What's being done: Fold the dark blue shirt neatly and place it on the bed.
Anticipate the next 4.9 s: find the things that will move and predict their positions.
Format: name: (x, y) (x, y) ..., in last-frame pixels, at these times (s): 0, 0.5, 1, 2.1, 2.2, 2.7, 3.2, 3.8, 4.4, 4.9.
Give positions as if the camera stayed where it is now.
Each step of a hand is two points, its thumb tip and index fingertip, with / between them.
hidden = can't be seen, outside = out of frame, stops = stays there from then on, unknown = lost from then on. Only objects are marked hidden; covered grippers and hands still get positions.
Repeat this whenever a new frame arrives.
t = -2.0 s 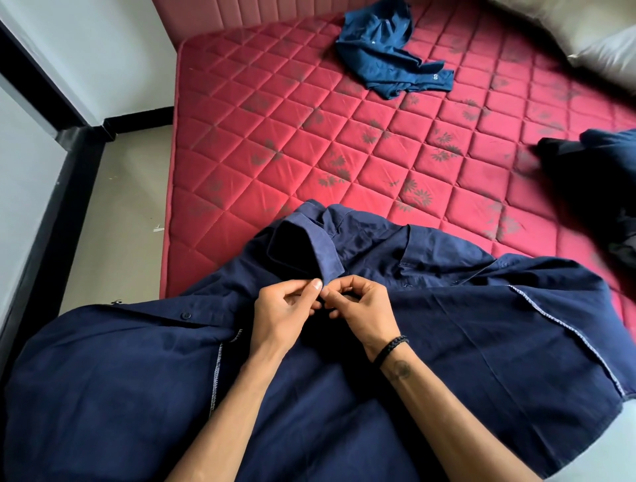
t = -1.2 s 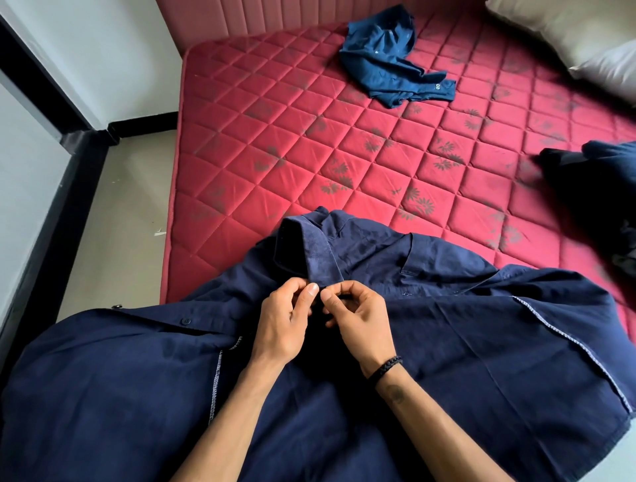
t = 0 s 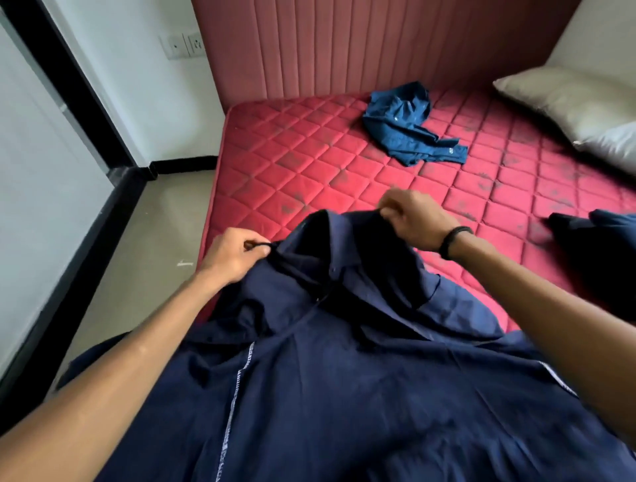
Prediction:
dark blue button-up shirt: (333, 388) (493, 90) hidden hidden hidden hidden (340, 302) (332, 280) (336, 248) (335, 240)
left hand: (267, 249)/(270, 244) outside unknown
right hand: (391, 212)/(382, 212) outside unknown

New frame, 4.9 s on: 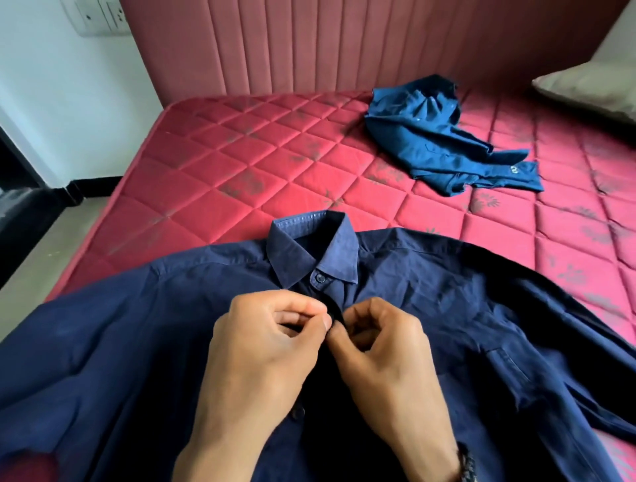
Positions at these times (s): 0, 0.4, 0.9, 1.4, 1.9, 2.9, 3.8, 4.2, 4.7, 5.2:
dark blue button-up shirt: (328, 398) (324, 412) (328, 412) (341, 436) outside outside outside outside outside outside
left hand: (328, 315)/(332, 311) (323, 320)/(324, 316) (317, 319)/(320, 313) (337, 313)/(322, 329) (302, 330)/(305, 322) (310, 326)/(297, 309) (314, 335)/(290, 286) (308, 333)/(281, 281) (316, 332)/(292, 292) (312, 339)/(296, 315)
right hand: (327, 321)/(339, 334) (329, 323)/(333, 328) (333, 319)/(333, 327) (323, 335)/(325, 335) (322, 340)/(325, 340) (316, 342)/(325, 344) (332, 330)/(327, 344) (317, 331)/(321, 344) (320, 346)/(333, 349) (326, 343)/(327, 346)

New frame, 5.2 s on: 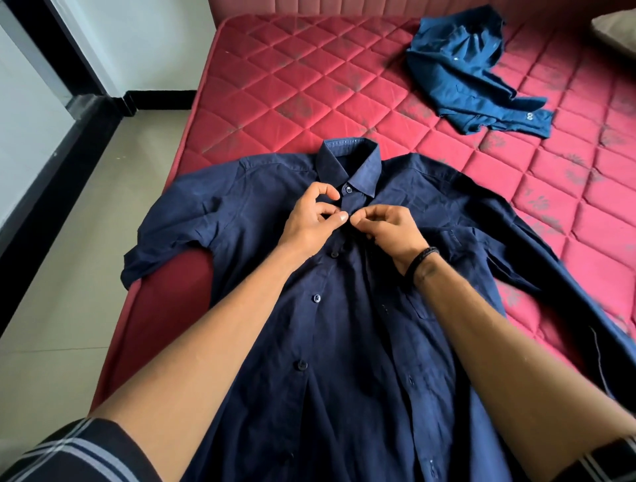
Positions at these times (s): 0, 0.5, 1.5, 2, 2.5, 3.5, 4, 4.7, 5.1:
dark blue button-up shirt: (348, 298) (348, 335) (364, 454) outside (356, 401) (349, 327) stops
left hand: (345, 217)/(336, 201) (337, 281)/(335, 253) outside/(267, 434) outside (320, 475)/outside (337, 271)/(343, 271) (346, 270)/(350, 261) (344, 270)/(347, 263) (344, 261)/(339, 257)
right hand: (354, 221)/(354, 222) (351, 290)/(352, 258) (461, 463)/(461, 462) outside/(459, 432) outside/(389, 476) (375, 277)/(378, 291) (355, 281)/(358, 284) (355, 280)/(353, 281) (348, 285)/(350, 279)

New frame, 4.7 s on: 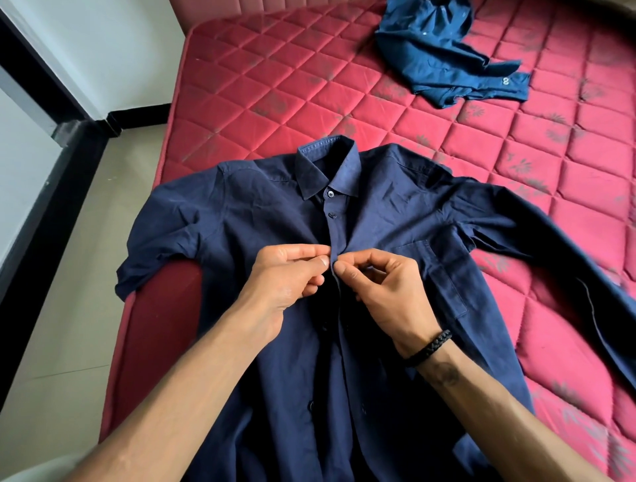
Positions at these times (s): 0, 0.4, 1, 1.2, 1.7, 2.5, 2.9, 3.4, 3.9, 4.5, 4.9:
dark blue button-up shirt: (340, 313) (338, 314) (336, 317) (338, 318) (340, 317) (346, 327) stops
left hand: (328, 257)/(331, 250) (326, 248)/(322, 245) (322, 256)/(321, 231) (327, 257)/(327, 230) (330, 246)/(320, 222) (342, 298)/(341, 298) (338, 302)/(336, 305) (348, 304)/(350, 297) (343, 305)/(347, 300) (339, 299)/(340, 291) (340, 303)/(341, 295)
right hand: (339, 265)/(338, 266) (333, 271)/(335, 265) (339, 264)/(338, 266) (343, 259)/(340, 266) (329, 279)/(355, 272) (351, 305)/(358, 298) (361, 298)/(367, 299) (359, 303)/(361, 310) (353, 304)/(358, 306) (355, 296)/(350, 300) (353, 303)/(353, 302)

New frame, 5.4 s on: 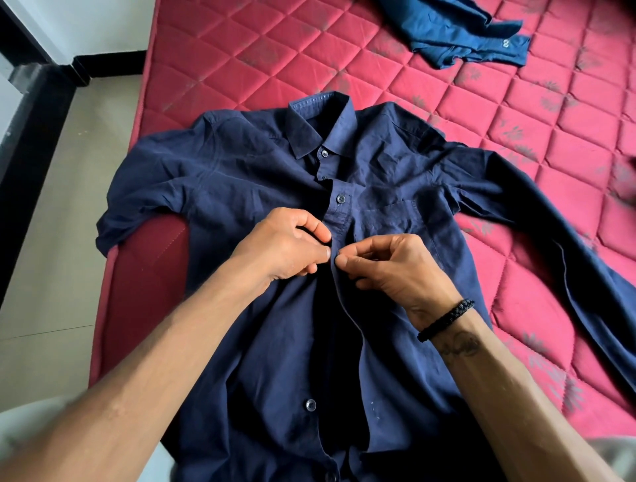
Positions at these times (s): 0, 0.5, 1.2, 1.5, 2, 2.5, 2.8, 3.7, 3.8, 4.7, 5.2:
dark blue button-up shirt: (333, 278) (331, 280) (332, 279) (330, 279) (328, 286) (329, 304) (330, 302) (334, 305) stops
left hand: (324, 254)/(326, 242) (334, 248)/(325, 241) (332, 246)/(331, 226) (327, 253)/(330, 234) (328, 247)/(314, 230) (313, 328)/(312, 306) (315, 324)/(315, 318) (321, 330)/(320, 327) (323, 333)/(323, 327) (344, 336)/(346, 325) (341, 332)/(340, 323)
right hand: (339, 261)/(342, 262) (331, 261)/(341, 260) (342, 251)/(339, 255) (335, 260)/(335, 255) (293, 301)/(319, 240) (343, 348)/(354, 315) (328, 344)/(346, 317) (355, 337)/(361, 346) (353, 339)/(359, 352) (356, 326)/(364, 333) (352, 329)/(352, 336)

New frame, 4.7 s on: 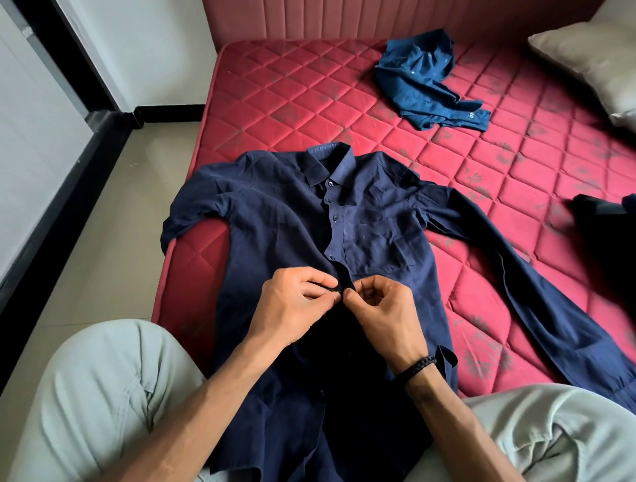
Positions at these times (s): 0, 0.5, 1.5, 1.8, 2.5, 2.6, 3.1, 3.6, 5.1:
left hand: (336, 295)/(337, 287) (333, 291)/(333, 286) (330, 280)/(324, 275) (335, 281)/(333, 266) (324, 268)/(319, 250) (321, 269)/(315, 250) (322, 300)/(326, 297) (322, 317)/(326, 309) (332, 314)/(333, 308)
right hand: (344, 291)/(349, 296) (341, 291)/(341, 294) (334, 296)/(342, 291) (343, 288)/(342, 293) (325, 331)/(353, 324) (328, 346)/(354, 337) (325, 340)/(349, 326) (341, 319)/(344, 319) (340, 310)/(340, 315)

